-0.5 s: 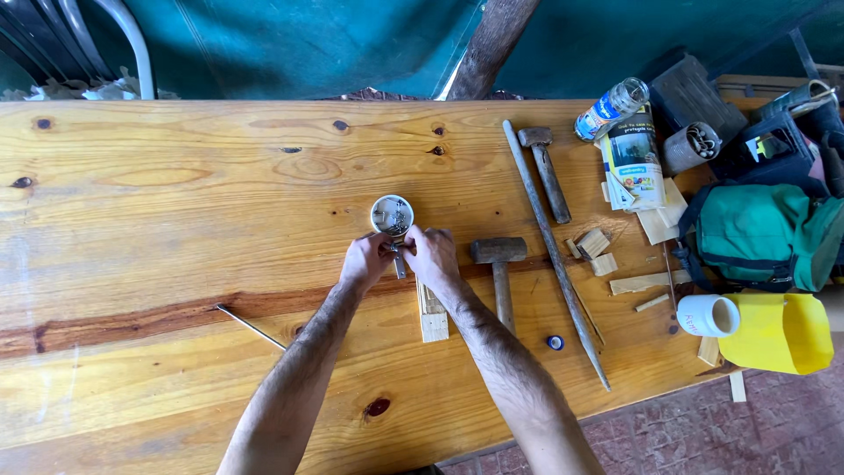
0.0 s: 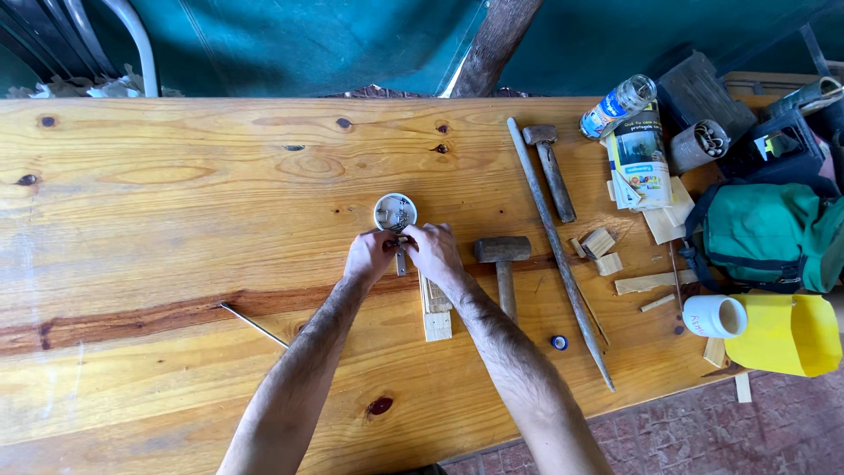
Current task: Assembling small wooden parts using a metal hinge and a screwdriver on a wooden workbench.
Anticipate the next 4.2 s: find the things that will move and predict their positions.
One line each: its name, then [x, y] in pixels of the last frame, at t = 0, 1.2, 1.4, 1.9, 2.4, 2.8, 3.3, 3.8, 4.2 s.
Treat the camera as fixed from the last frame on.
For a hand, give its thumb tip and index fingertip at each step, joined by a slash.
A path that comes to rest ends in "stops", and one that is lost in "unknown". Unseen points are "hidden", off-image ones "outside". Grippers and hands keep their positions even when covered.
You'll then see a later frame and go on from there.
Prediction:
screwdriver with black and green handle: [274, 338] [274, 338] [285, 344] [327, 334] [401, 330] [397, 336] [399, 345] stops
left hand: [396, 247]/[398, 239] [300, 318]/[297, 305] [276, 336]/[274, 325] [333, 352]/[334, 327] [398, 351]/[397, 329] [294, 361]/[298, 344] [210, 382]/[171, 343] [228, 379]/[191, 332] [249, 370]/[213, 321]
right hand: [405, 245]/[402, 237] [319, 347]/[320, 330] [304, 363]/[307, 342] [338, 359]/[347, 346] [402, 358]/[412, 347] [365, 360]/[370, 347] [268, 389]/[272, 335] [268, 375]/[283, 318] [276, 375]/[291, 312]

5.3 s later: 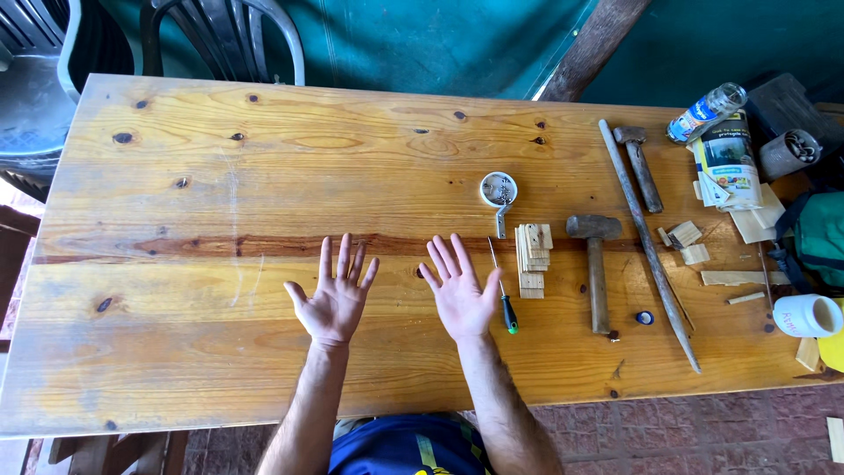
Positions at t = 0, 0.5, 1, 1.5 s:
left hand: [285, 281]/[327, 236] [290, 286]/[328, 237] [290, 278]/[331, 231] [388, 297]/[372, 256]
right hand: [505, 267]/[456, 234] [503, 268]/[458, 236] [500, 264]/[455, 234] [417, 297]/[427, 255]

